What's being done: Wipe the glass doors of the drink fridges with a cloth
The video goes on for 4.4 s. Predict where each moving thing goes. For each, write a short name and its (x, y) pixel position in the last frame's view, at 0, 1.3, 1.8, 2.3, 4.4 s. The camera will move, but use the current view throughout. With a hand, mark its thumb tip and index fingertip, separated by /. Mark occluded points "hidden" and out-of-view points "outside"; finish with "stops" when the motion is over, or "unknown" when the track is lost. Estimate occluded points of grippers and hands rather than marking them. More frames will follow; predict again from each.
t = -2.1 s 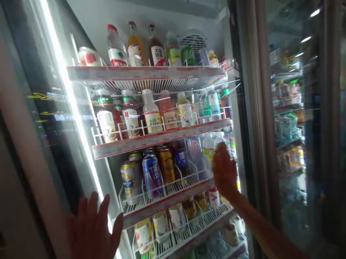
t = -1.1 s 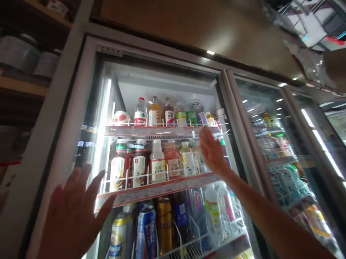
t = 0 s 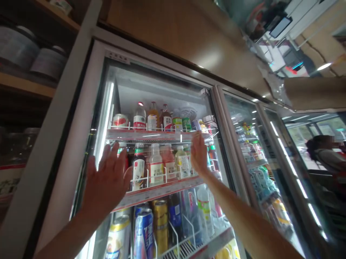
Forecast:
small beige cloth: (197, 137) (209, 135) (193, 126) hidden hidden
left hand: (136, 166)/(132, 147) (209, 143)/(209, 137) (200, 140)/(198, 131) (187, 120)/(183, 113) (148, 154)/(155, 136)
right hand: (195, 145)/(194, 132) (223, 164)/(225, 153) (223, 173)/(220, 162) (238, 179)/(232, 167) (216, 185)/(209, 172)

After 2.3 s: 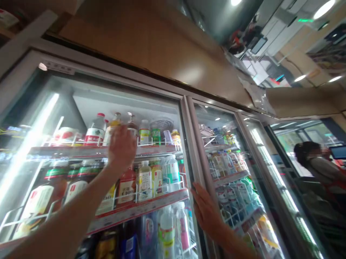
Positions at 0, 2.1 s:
left hand: (134, 137)/(133, 128) (55, 186)/(73, 161)
right hand: (197, 205)/(190, 190) (170, 215)/(163, 197)

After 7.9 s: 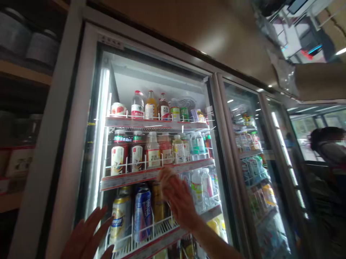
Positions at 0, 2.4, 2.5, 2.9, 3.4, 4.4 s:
small beige cloth: (165, 176) (164, 218) (179, 212) (184, 208) (139, 204) (204, 145)
right hand: (172, 205)/(164, 194) (180, 239)/(173, 226) (186, 235)/(180, 221) (180, 243)/(174, 225) (158, 216)/(149, 205) (204, 160)/(201, 149)

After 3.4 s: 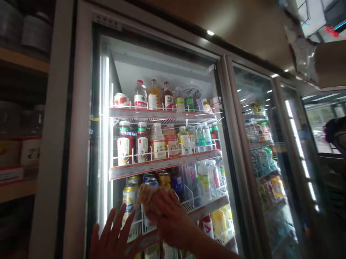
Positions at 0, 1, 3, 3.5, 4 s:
small beige cloth: (146, 194) (210, 136) hidden hidden hidden
right hand: (165, 205)/(156, 194) (211, 151)/(208, 140) (216, 148)/(217, 137) (213, 168)/(210, 155) (222, 188)/(214, 177)

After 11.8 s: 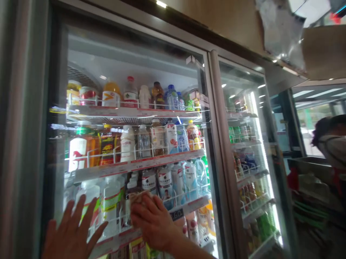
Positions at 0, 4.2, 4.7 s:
small beige cloth: (138, 199) (214, 182) (160, 189)
right hand: (154, 208)/(146, 199) (203, 198)/(205, 185) (169, 202)/(162, 193)

